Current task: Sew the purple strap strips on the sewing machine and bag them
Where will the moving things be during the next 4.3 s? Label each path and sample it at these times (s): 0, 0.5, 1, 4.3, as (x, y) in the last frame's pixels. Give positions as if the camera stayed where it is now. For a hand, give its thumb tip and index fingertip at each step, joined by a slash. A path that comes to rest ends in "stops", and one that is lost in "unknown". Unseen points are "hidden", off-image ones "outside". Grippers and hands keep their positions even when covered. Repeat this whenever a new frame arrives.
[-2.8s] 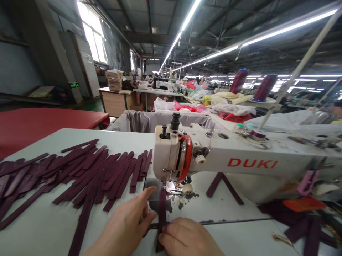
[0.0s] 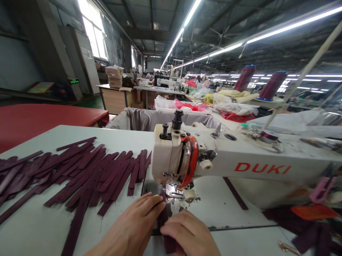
purple strap strip: (166, 222) (158, 246) (183, 218) (156, 217)
left hand: (146, 226)/(168, 209) (165, 219)/(156, 227) (153, 208)/(158, 214) (153, 232)/(153, 192)

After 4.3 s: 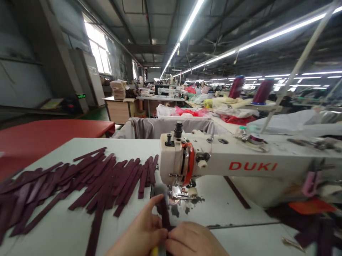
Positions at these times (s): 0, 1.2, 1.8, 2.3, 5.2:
purple strap strip: (165, 215) (168, 192) (159, 173) (153, 161) hidden
purple strap strip: (238, 193) (238, 193) (205, 206) (171, 220) (164, 213)
yellow thread snips: (155, 251) (165, 195) (166, 195) (155, 167) hidden
left hand: (163, 230)/(161, 195) (160, 218)/(178, 203) (157, 217)/(174, 204) (155, 179)/(161, 183) (160, 211)/(162, 206)
right hand: (175, 251)/(165, 247) (196, 204)/(189, 200) (233, 181)/(231, 185) (177, 228)/(168, 231) unknown

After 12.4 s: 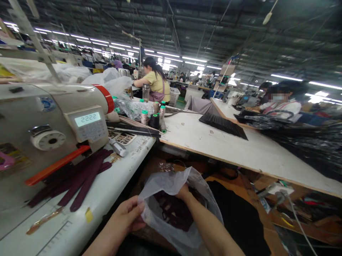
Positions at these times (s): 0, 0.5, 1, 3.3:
bunch of purple strips: (174, 205) (184, 182) (201, 172) outside
translucent plastic bag: (179, 211) (181, 215) (185, 230) outside
left hand: (153, 206)/(148, 207) (152, 201)/(151, 205) (158, 212)/(149, 200) outside
right hand: (167, 188)/(168, 183) (190, 185)/(190, 174) (206, 181)/(207, 176) outside

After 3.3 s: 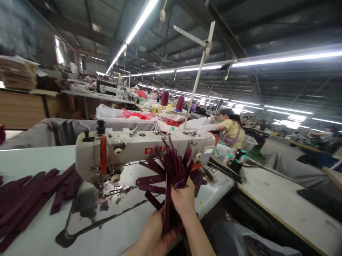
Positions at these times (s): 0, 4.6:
pile of purple strips: (32, 199) outside
right hand: (172, 182)/(172, 172) (6, 196)/(46, 177)

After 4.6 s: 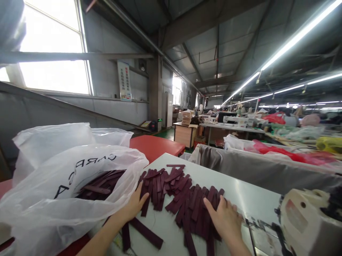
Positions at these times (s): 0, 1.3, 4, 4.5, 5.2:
pile of purple strips: (179, 198) (177, 203) hidden hidden (108, 183)
white plastic bag with black lettering: (75, 192) (75, 192) hidden (101, 189) (115, 177)
left hand: (148, 193)/(146, 184) (177, 162)/(175, 160) unknown
right hand: (209, 201)/(221, 198) (222, 206)/(219, 199) unknown

